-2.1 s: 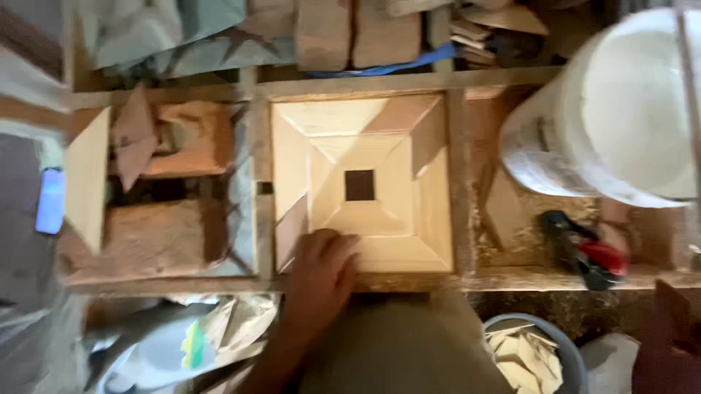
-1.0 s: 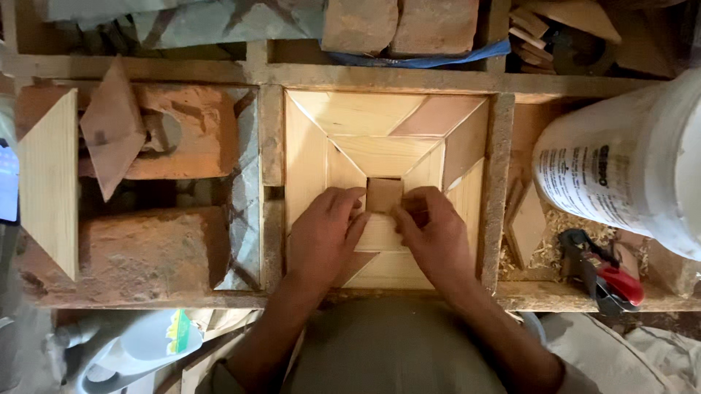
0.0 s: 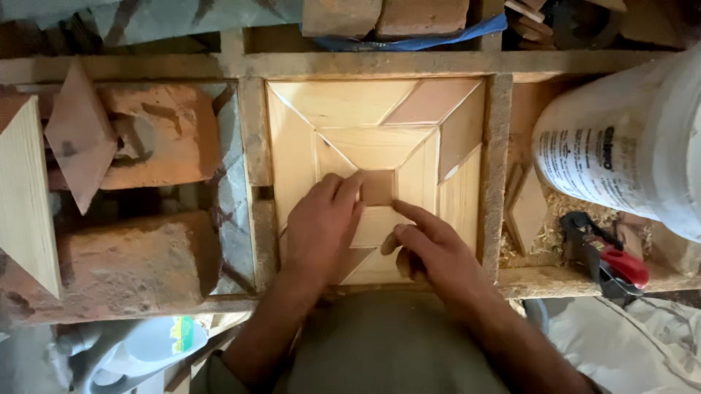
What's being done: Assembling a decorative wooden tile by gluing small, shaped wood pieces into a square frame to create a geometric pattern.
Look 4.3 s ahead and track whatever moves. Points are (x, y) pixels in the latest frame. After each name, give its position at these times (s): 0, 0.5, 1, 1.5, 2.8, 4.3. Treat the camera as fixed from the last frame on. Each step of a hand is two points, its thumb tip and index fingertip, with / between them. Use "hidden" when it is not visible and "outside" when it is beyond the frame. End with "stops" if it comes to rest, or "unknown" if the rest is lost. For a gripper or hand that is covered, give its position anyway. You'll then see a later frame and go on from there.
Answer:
small square brown wood piece: (377, 187) (380, 190) (370, 223) (367, 250) (402, 281) (362, 233)
left hand: (358, 202)/(359, 174) (376, 207)/(378, 168) (387, 250)/(365, 201) (373, 274)/(365, 221) (391, 293)/(407, 253) (351, 231)/(357, 206)
right hand: (402, 226)/(390, 202) (396, 228)/(395, 208) (441, 209)/(463, 155) (426, 224)/(448, 170) (435, 372)/(419, 315) (414, 195)/(427, 127)

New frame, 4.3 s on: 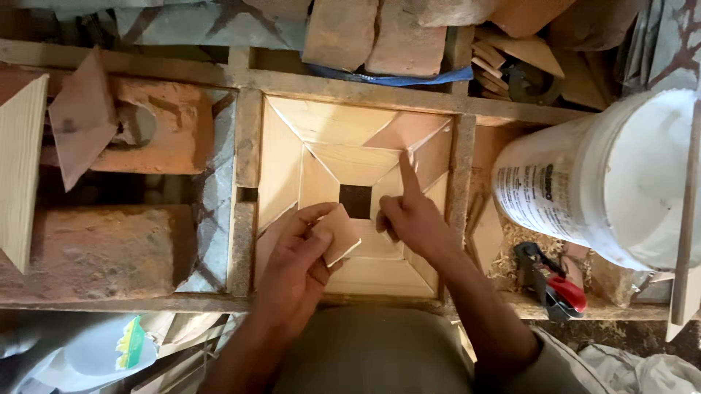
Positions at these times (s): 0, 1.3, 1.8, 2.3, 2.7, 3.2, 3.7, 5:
small square brown wood piece: (336, 234) (292, 248) (281, 236) (275, 232) (275, 241) (276, 244) (250, 245) (280, 263)
left hand: (326, 231)/(334, 210) (282, 246)/(285, 217) (268, 232)/(274, 212) (259, 228)/(267, 202) (261, 235)/(280, 214) (262, 239)/(282, 218) (238, 246)/(231, 216) (265, 260)/(288, 233)
right hand: (385, 205)/(401, 148) (355, 171)/(371, 123) (294, 124)/(267, 99) (318, 159)/(299, 173) (322, 260)/(298, 212) (313, 277)/(284, 225) (339, 167)/(304, 138) (325, 275)/(281, 249)

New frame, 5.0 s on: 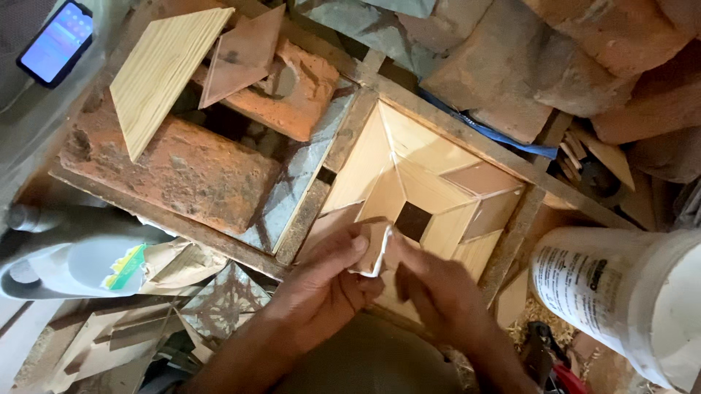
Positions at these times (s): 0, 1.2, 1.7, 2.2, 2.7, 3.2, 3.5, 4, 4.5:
small square brown wood piece: (371, 248) (318, 255) (331, 295) (313, 290) (307, 284) (315, 318) (321, 312) (405, 241) (415, 220)
left hand: (364, 240)/(384, 225) (302, 253)/(302, 226) (319, 295)/(350, 259) (308, 295)/(318, 245) (300, 292)/(275, 237) (302, 321)/(329, 267) (304, 317)/(331, 259) (402, 240)/(388, 200) (412, 220)/(398, 180)
right hand: (404, 275)/(396, 236) (385, 287)/(359, 267) (350, 387)/(325, 315) (416, 267)/(407, 226) (354, 286)/(380, 233) (349, 366)/(339, 300) outside/(333, 384) (477, 336)/(509, 296) (495, 337)/(511, 295)

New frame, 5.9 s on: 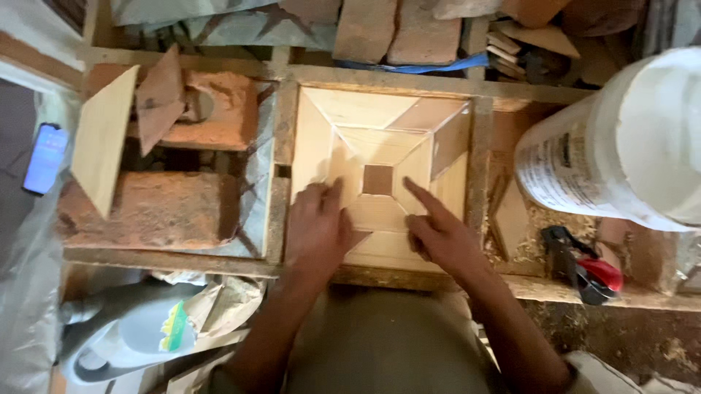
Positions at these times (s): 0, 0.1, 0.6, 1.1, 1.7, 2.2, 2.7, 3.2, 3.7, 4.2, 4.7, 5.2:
left hand: (345, 215)/(343, 181) (337, 225)/(331, 192) (312, 264)/(305, 235) (299, 261)/(290, 233) (270, 253)/(283, 231) (276, 232)/(270, 239) (274, 274)/(286, 239) (277, 263)/(284, 236) (295, 255)/(306, 231) (329, 279)/(334, 255) (348, 285)/(354, 256) (361, 289)/(367, 258)
right hand: (419, 212)/(414, 171) (406, 209)/(399, 172) (347, 243)/(392, 192) (345, 242)/(347, 190) (291, 301)/(298, 239) (301, 290)/(288, 246) (307, 231)/(307, 189) (354, 212)/(326, 175) (361, 272)/(341, 228) (395, 289)/(359, 255) (409, 271)/(377, 232) (438, 225)/(402, 199)

